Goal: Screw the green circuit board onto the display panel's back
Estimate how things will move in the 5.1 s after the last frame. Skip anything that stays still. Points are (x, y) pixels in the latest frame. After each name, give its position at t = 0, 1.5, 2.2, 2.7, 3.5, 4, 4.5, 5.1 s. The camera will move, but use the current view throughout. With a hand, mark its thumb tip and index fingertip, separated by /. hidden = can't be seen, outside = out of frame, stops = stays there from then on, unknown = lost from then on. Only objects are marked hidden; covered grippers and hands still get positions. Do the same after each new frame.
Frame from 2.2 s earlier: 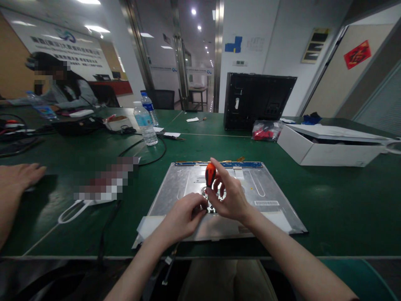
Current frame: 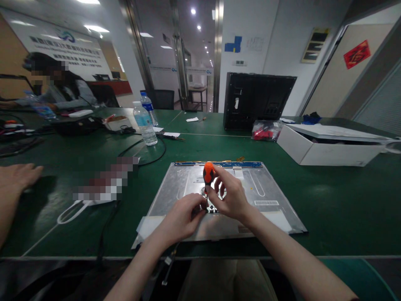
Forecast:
right hand: (209, 189)/(207, 166) (203, 190)/(209, 161) (207, 189)/(210, 159) (209, 189)/(215, 161) (206, 189)/(213, 164) (211, 188)/(213, 158) (207, 189)/(214, 163) (205, 190)/(211, 163)

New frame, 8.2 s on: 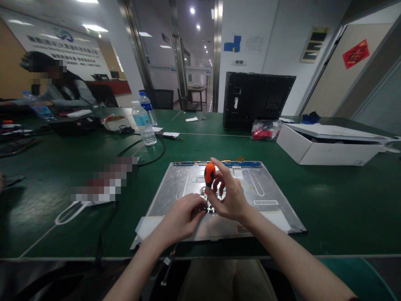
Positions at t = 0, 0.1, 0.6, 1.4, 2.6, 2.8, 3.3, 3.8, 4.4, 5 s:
orange and black screwdriver: (209, 180) (209, 181) (211, 180) (210, 181) (221, 173) (222, 173) (259, 158) (262, 156) (266, 160) (260, 162)
left hand: (201, 212)/(206, 213) (201, 212)/(205, 214) (202, 212)/(206, 212) (202, 211)/(205, 212) (201, 213)/(204, 213) (201, 213)/(204, 210) (195, 187)/(194, 185) (215, 175)/(214, 176) (228, 170)/(230, 172) (242, 186)/(243, 189)
right hand: (208, 190)/(211, 160) (205, 190)/(210, 161) (210, 190)/(213, 159) (209, 190)/(211, 160) (215, 179)/(225, 153) (215, 179)/(226, 153) (251, 158)/(258, 146) (257, 156)/(259, 145) (261, 159)/(263, 149) (255, 163)/(257, 151)

